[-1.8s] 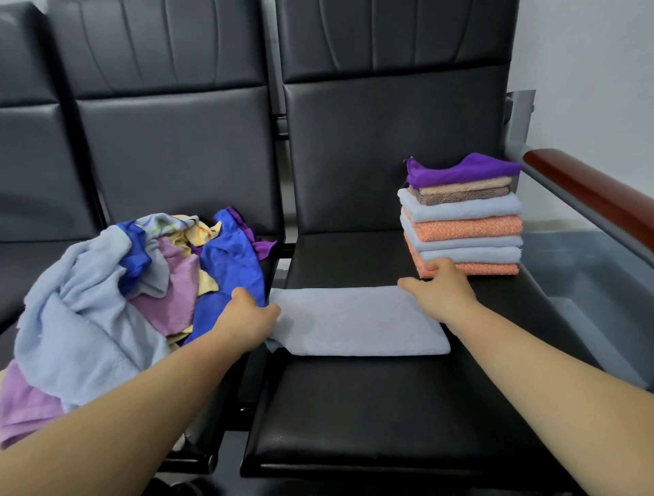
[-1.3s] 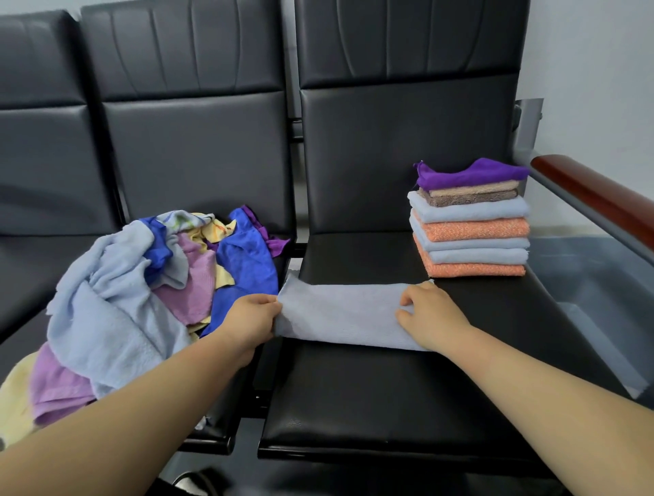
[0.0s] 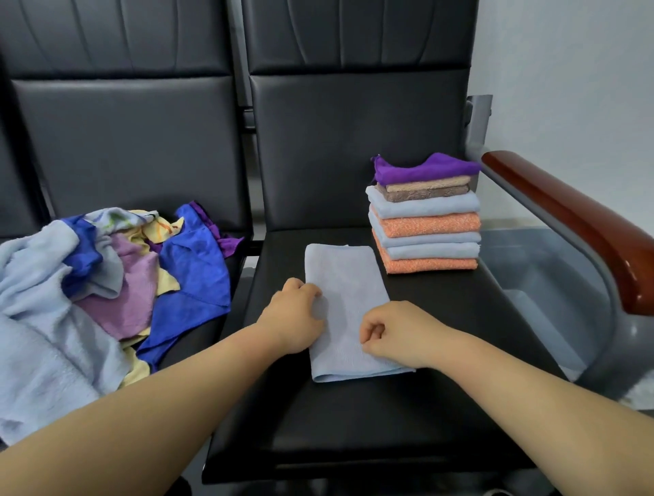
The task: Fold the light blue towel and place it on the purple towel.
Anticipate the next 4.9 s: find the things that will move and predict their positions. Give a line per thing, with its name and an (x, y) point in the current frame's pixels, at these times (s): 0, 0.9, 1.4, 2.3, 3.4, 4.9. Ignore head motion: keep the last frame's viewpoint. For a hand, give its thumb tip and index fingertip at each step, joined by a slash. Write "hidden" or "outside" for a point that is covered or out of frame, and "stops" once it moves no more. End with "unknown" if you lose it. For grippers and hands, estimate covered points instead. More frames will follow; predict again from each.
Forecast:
small light blue towel: (347, 307) (344, 289) (338, 319) (345, 316) (377, 175) (429, 168)
left hand: (320, 318)/(319, 291) (316, 329)/(309, 330) (283, 306)/(270, 306) (304, 274)/(295, 280) (360, 140)/(355, 144) (172, 242)/(171, 241)
right hand: (368, 342)/(363, 346) (354, 350)/(378, 351) (370, 316)/(373, 284) (377, 284)/(380, 282) (426, 150)/(433, 147) (236, 251)/(245, 248)

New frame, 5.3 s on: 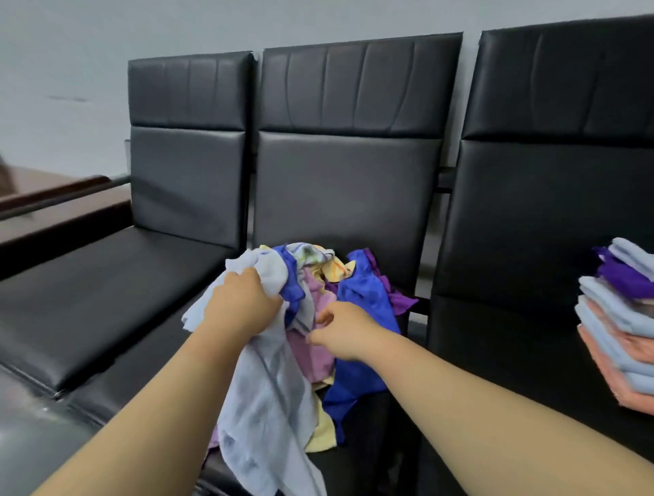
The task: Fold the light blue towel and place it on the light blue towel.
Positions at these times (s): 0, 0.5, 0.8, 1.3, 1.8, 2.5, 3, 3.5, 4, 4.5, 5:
large light blue towel: (261, 358) (277, 359) (329, 355) (417, 306) (424, 363) (521, 354) (542, 408) (563, 403) (600, 436) (590, 402) (599, 407)
left hand: (280, 297)/(256, 285) (313, 247)/(308, 252) (355, 244)/(351, 251) (377, 308)/(355, 316) (383, 337)/(401, 315) (505, 318)/(486, 295) (497, 477)/(505, 452) (525, 430)/(504, 429) (591, 396)/(546, 390) (541, 336)/(526, 341) (563, 348)/(541, 347)
right hand: (310, 337)/(324, 326) (299, 333)/(305, 316) (375, 320)/(364, 310) (483, 244)/(474, 250) (442, 313)/(433, 313) (555, 227)/(532, 252) outside/(526, 462) (591, 425)/(593, 438) (606, 402)/(606, 411) (611, 429)/outside (608, 434)/(607, 410)

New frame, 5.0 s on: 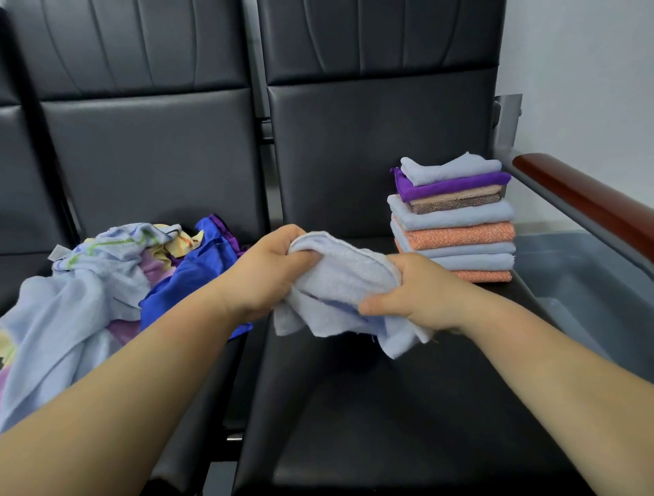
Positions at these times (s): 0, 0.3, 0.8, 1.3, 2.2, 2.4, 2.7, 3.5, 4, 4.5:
large light blue towel: (342, 288) (344, 306) (350, 311) (358, 310) (366, 279) (353, 285) (359, 284) (366, 270) (351, 191) (344, 190)
left hand: (321, 251)/(313, 256) (315, 303)/(305, 296) (323, 312)/(308, 300) (333, 305)/(316, 293) (328, 268)/(321, 276) (303, 240)/(313, 232) (324, 295)/(317, 270) (292, 238)/(270, 212) (281, 23)/outside (261, 89)/(277, 60)
right hand: (359, 307)/(362, 290) (372, 285)/(381, 286) (373, 290)/(375, 290) (384, 299)/(390, 296) (379, 278)/(378, 267) (377, 306)/(379, 289) (390, 278)/(399, 280) (397, 232)/(409, 211) (440, 142)/(432, 119) (406, 182)/(400, 165)

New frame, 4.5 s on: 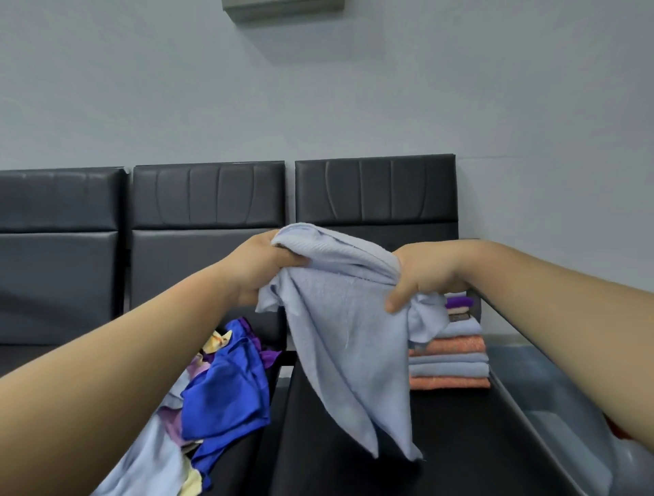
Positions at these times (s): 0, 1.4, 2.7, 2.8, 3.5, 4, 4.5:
large light blue towel: (353, 317) (355, 434) (367, 488) (367, 487) outside (366, 484) (362, 482)
left hand: (310, 263)/(318, 247) (327, 422)/(303, 420) (308, 410)/(299, 417) (303, 402)/(294, 410) (305, 405)/(297, 405) (293, 403)/(282, 395) (264, 398)/(259, 403)
right hand: (388, 316)/(386, 302) (389, 418)/(394, 414) (404, 393)/(415, 398) (402, 387)/(411, 395) (395, 396)/(397, 391) (412, 385)/(422, 387) (420, 387)/(418, 392)

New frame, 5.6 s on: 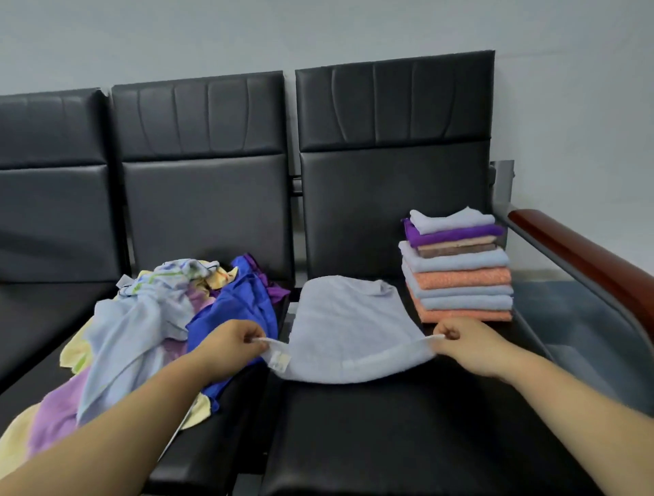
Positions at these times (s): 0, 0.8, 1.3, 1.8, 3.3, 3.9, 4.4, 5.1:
large light blue towel: (349, 332) (354, 383) (372, 403) (373, 390) (380, 370) (391, 365) (390, 362) (384, 352)
left hand: (263, 347)/(258, 352) (268, 356)/(271, 364) (291, 358)/(297, 363) (282, 343)/(285, 351) (335, 347)/(329, 335) (354, 352)/(355, 331) (354, 437)/(380, 411) (336, 360)/(333, 362)
right hand: (429, 346)/(440, 355) (409, 366)/(419, 374) (438, 386)/(443, 397) (452, 342)/(468, 347) (425, 340)/(422, 334) (415, 395)/(417, 408) (413, 403)/(410, 402) (426, 378)/(444, 383)

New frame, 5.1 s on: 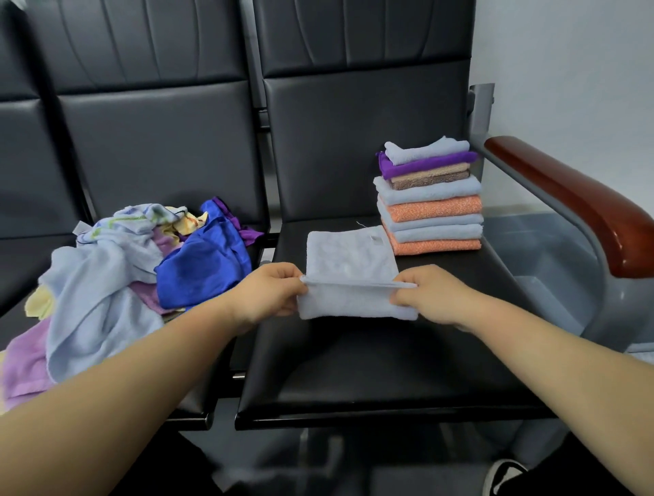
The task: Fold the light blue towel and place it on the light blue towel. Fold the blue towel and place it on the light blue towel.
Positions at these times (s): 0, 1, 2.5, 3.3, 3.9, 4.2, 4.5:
large light blue towel: (354, 278) (347, 296) (418, 153) (426, 145) stops
royal blue towel: (202, 264) (202, 264) (202, 264) (202, 264) (192, 237) (245, 185) (330, 244)
left hand: (306, 288)/(303, 290) (294, 264)/(288, 273) (381, 129)/(371, 143) (203, 258)/(195, 244) (176, 221)/(172, 226) (223, 165)/(218, 167) (310, 228)/(304, 219)
right hand: (393, 300)/(410, 302) (375, 261)/(384, 257) (452, 124)/(459, 134) (233, 268)/(241, 254) (226, 216)/(228, 217) (269, 141)/(269, 142) (358, 206)/(363, 200)

